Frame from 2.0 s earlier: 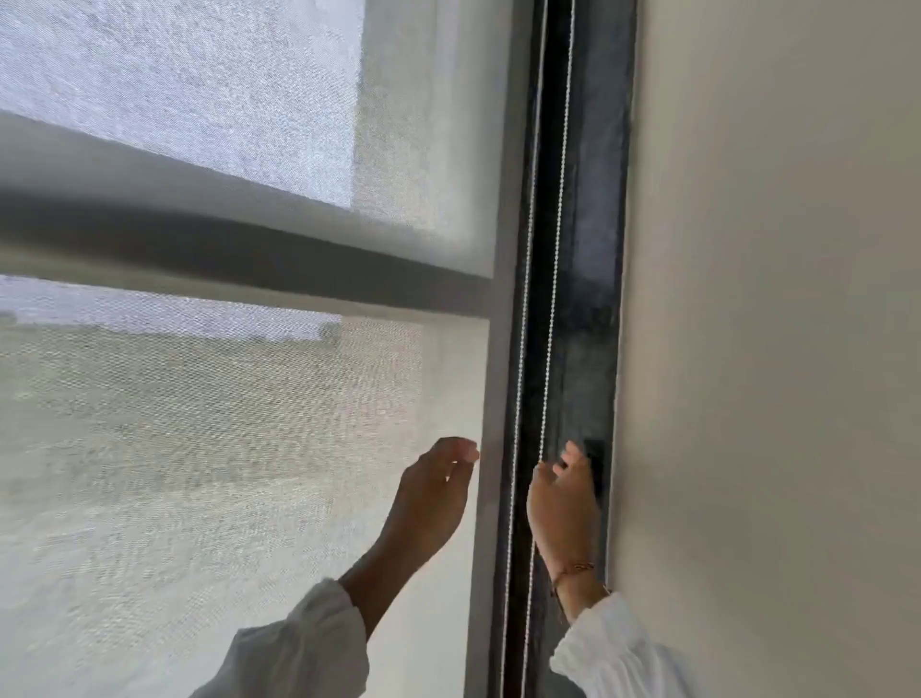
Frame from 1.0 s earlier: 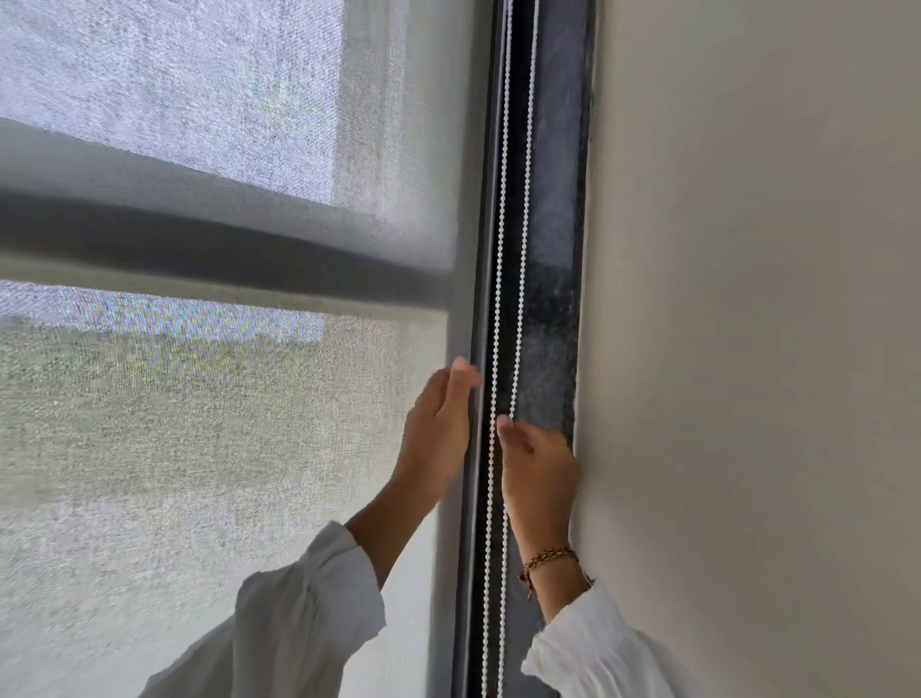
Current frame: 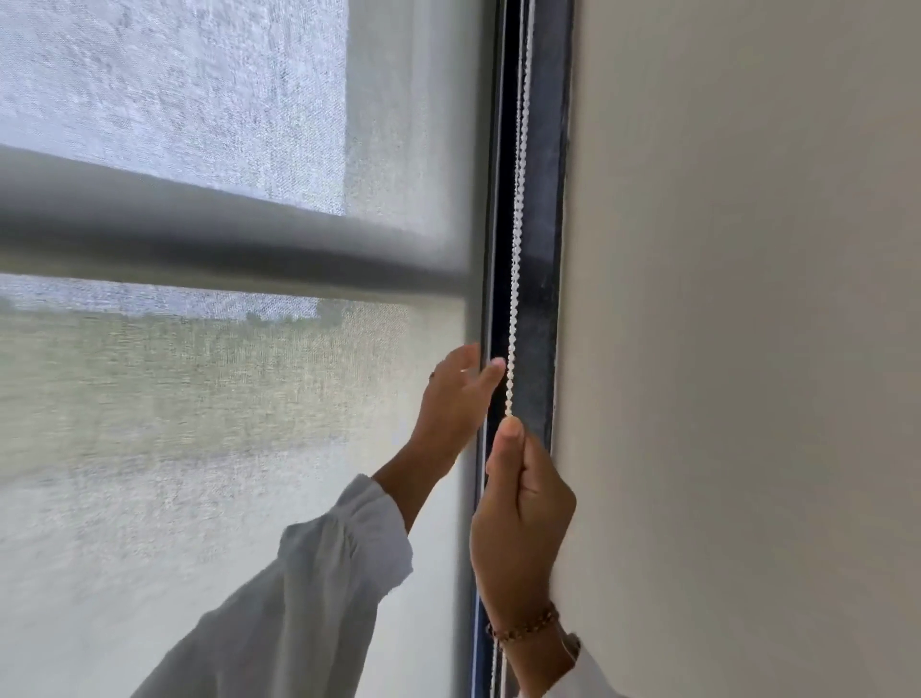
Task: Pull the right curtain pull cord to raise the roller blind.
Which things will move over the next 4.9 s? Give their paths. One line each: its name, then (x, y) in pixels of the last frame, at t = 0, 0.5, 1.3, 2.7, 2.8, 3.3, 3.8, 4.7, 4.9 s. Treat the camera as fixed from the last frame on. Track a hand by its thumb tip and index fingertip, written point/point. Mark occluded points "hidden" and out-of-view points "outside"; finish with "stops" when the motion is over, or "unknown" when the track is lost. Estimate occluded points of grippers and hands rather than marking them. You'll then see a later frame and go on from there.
white beaded pull cord: (512, 338) (561, 321) (572, 372) (639, 354) (631, 356) (626, 268) (643, 492) (640, 398) (653, 124)
grey roller blind: (237, 345) (237, 345) (118, 360) (161, 348) (160, 351) (130, 371) (127, 381) (87, 354) (97, 332)
left hand: (504, 356)/(492, 349) (468, 394)/(509, 444) (564, 485)/(604, 580) (677, 443)/(666, 529) (662, 461)/(644, 547) (540, 597)/(583, 670) (660, 235)/(675, 270) (624, 516)/(687, 596) (560, 474)/(628, 494)
right hand: (507, 428)/(478, 472) (563, 399)/(551, 388) (591, 122)/(548, 125) (656, 188)/(619, 183) (652, 161)/(618, 171) (622, 311)/(590, 380) (642, 642)/outside (650, 153)/(618, 190) (679, 151)/(614, 205)

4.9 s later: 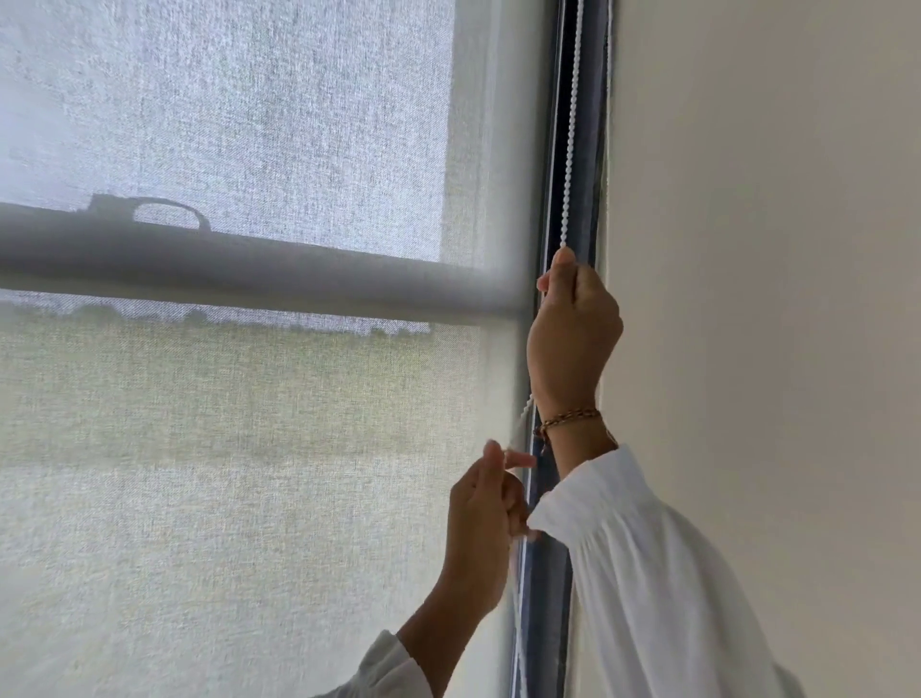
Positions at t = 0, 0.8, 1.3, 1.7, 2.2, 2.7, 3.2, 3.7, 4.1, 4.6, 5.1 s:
white beaded pull cord: (566, 230) (477, 275) (529, 284) (526, 365) (525, 319) (538, 460) (544, 345) (493, 265) (524, 376) (502, 473) (536, 361)
grey roller blind: (266, 345) (288, 330) (277, 348) (292, 361) (279, 366) (275, 370) (275, 353) (286, 344) (281, 319) (255, 286) (249, 279)
left hand: (500, 446)/(540, 463) (472, 299)/(489, 331) (500, 501)/(502, 542) (475, 364)/(507, 369) (522, 340)/(535, 387) (529, 524)/(540, 569) (482, 396)/(524, 405) (487, 285)/(499, 334) (516, 417)/(528, 470) (479, 504)/(491, 561) (545, 226)/(578, 260)
right hand: (566, 253)/(534, 283) (524, 407)/(463, 431) (522, 288)/(499, 332) (513, 422)/(493, 460) (574, 390)/(509, 386) (565, 265)/(529, 289) (547, 376)/(516, 404) (553, 453)/(523, 462) (578, 255)/(557, 249) (559, 302)/(519, 352) (532, 398)/(504, 441)

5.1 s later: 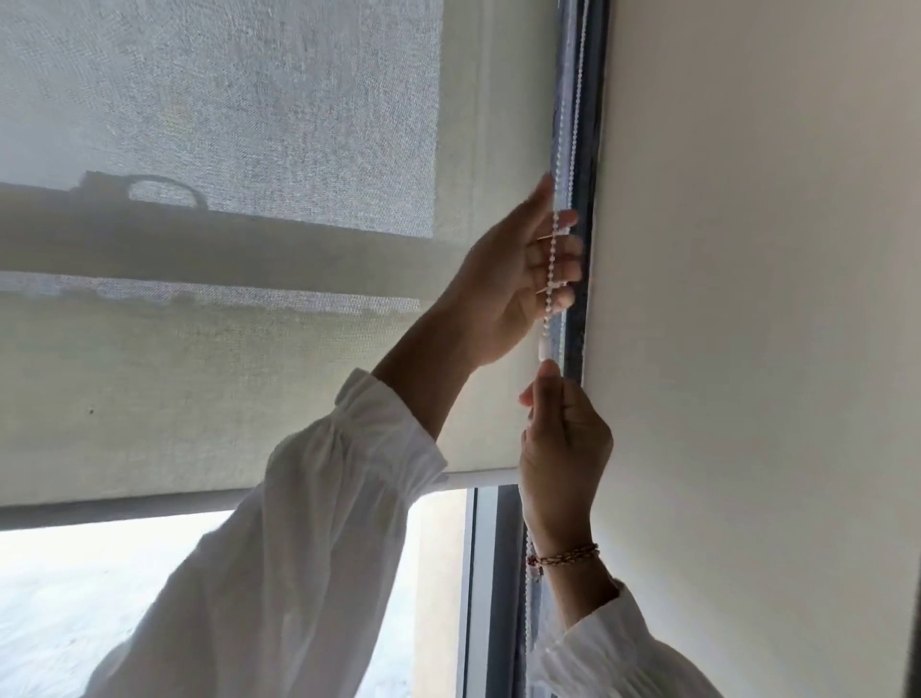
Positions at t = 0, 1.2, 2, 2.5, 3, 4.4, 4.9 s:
white beaded pull cord: (547, 328) (533, 384) (538, 375) (541, 298) (553, 334) (566, 356) (549, 354)
grey roller blind: (273, 252) (289, 203) (287, 169) (269, 135) (248, 107) (229, 80) (229, 80)
left hand: (556, 197)/(586, 231) (510, 436)/(509, 468) (549, 207)/(578, 261) (540, 319)/(552, 372) (542, 379)/(552, 433) (555, 410)/(563, 468) (537, 405)/(549, 458)
right hand: (543, 363)/(518, 404) (585, 236)/(569, 285) (536, 392)/(526, 449) (588, 225)/(545, 231) (582, 169)/(567, 192) (613, 170)/(590, 217) (580, 192)/(549, 212)

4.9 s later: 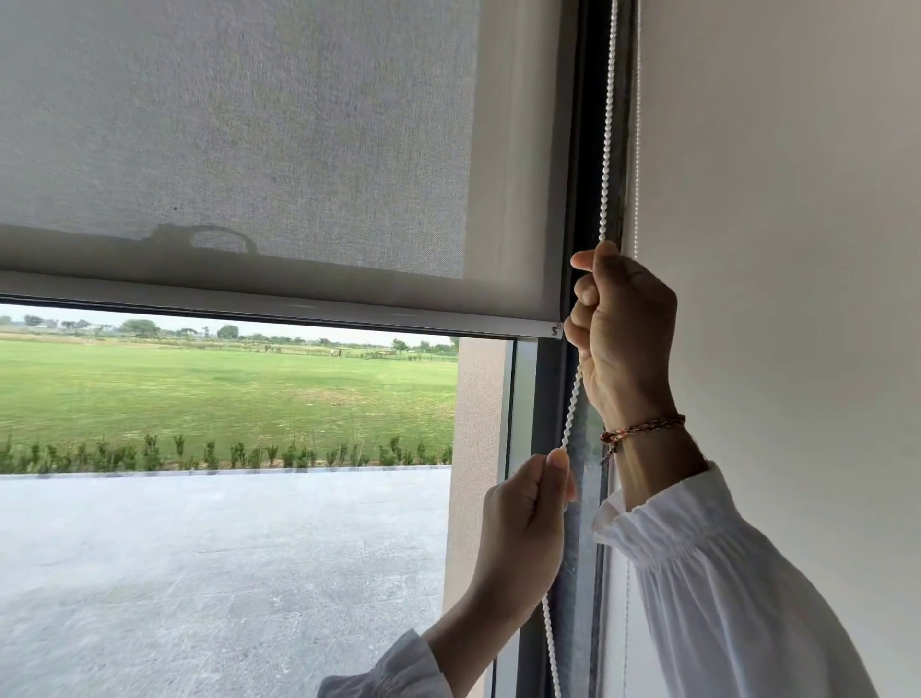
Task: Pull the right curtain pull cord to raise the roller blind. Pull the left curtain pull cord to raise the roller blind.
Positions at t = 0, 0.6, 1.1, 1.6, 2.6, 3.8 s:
white beaded pull cord: (573, 400) (445, 439) hidden hidden hidden hidden
left hand: (560, 452)/(574, 507) (401, 435)/(403, 414) outside unknown
right hand: (602, 245)/(571, 265) (441, 338)/(483, 296) outside outside unknown

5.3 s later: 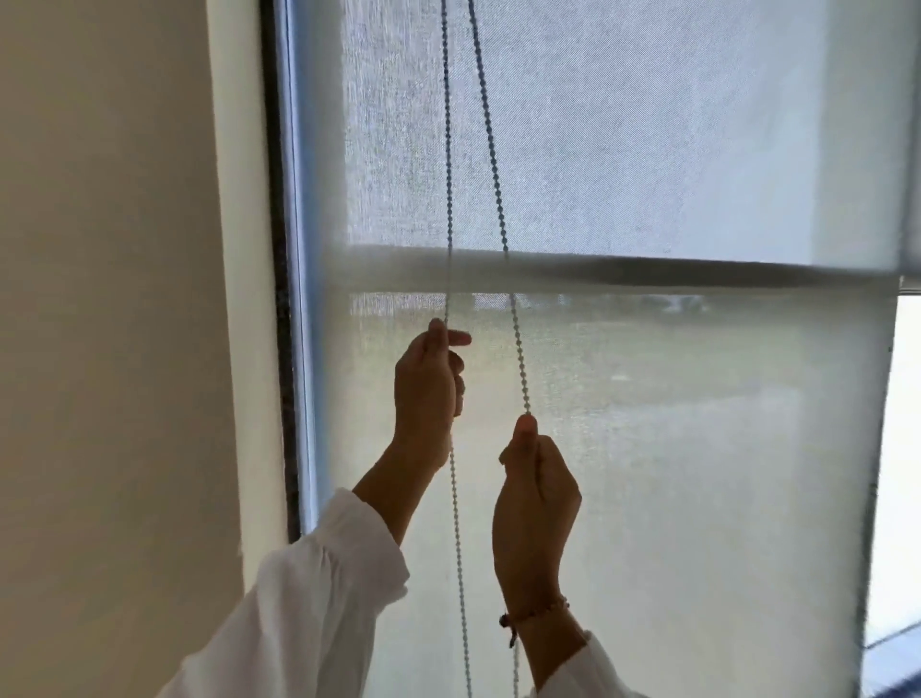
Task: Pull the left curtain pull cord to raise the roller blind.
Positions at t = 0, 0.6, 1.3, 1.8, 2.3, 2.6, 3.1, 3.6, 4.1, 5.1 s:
white beaded pull cord: (520, 353) (415, 360) (436, 223) (419, 410) (366, 342) (378, 432) (411, 172) (145, 69) (275, 483) (99, 231)
grey roller blind: (604, 345) (551, 364) (547, 354) (555, 376) (550, 396) (549, 392) (690, 306) hidden hidden hidden
left hand: (442, 326)/(473, 344) (422, 384)/(428, 436) (431, 540)/(442, 589) (359, 255)/(424, 271) (373, 371)/(394, 432) (391, 545)/(402, 614) (269, 333)/(351, 313) unknown
right hand: (529, 422)/(502, 472) (446, 280)/(426, 276) (436, 250)/(423, 312) (408, 483)/(421, 535) (513, 308)/(406, 340) (392, 194)/(343, 252) (441, 210)/(366, 326) outside (337, 66)/(282, 153) (259, 642)/outside

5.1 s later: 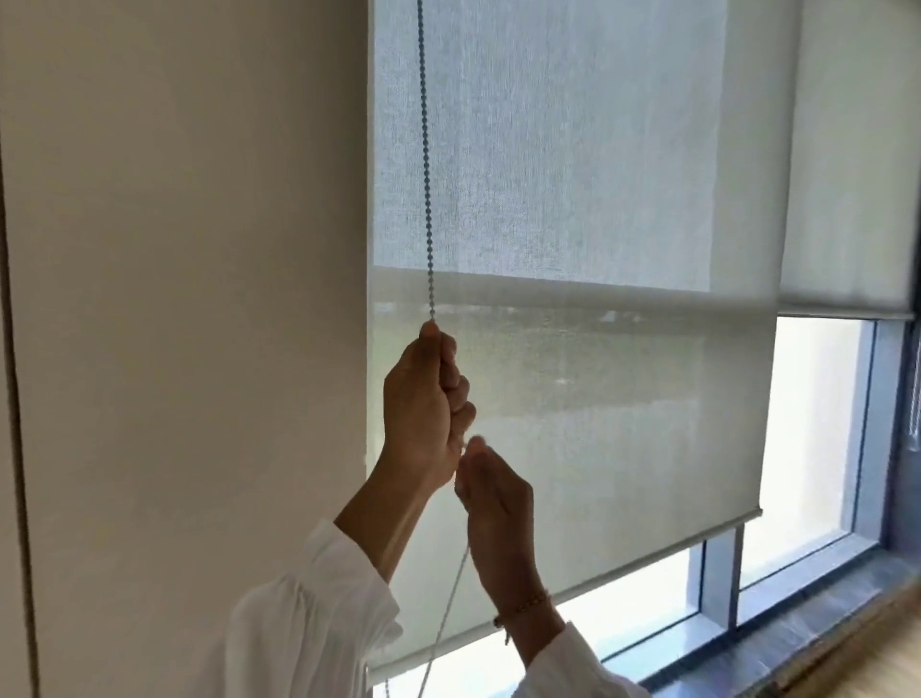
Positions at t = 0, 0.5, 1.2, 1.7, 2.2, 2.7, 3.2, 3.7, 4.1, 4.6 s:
white beaded pull cord: (432, 305) (428, 381) (427, 390) (424, 222) (450, 246) (473, 382) (461, 388) (438, 360) (446, 459) (444, 322)
grey roller blind: (583, 295) (579, 301) (587, 286) (588, 259) (585, 244) (597, 204) (600, 195) (592, 213) (591, 209) (599, 187)
left hand: (435, 325)/(454, 362) (440, 466)/(450, 526) (374, 245)/(421, 258) (421, 245)/(442, 297) (470, 469)/(492, 497) (393, 263)/(460, 286) (447, 207)/(478, 239) (440, 380)/(455, 439) (450, 486)/(441, 555) (364, 302)/(430, 316)
right hand: (473, 442)/(464, 496) (437, 232)/(419, 244) (432, 450)/(412, 479) (531, 357)/(473, 350) (452, 259)/(426, 312) (476, 428)/(457, 471) (472, 437)/(461, 487) (496, 385)/(467, 385) (454, 262)/(430, 321) (445, 348)/(433, 407)

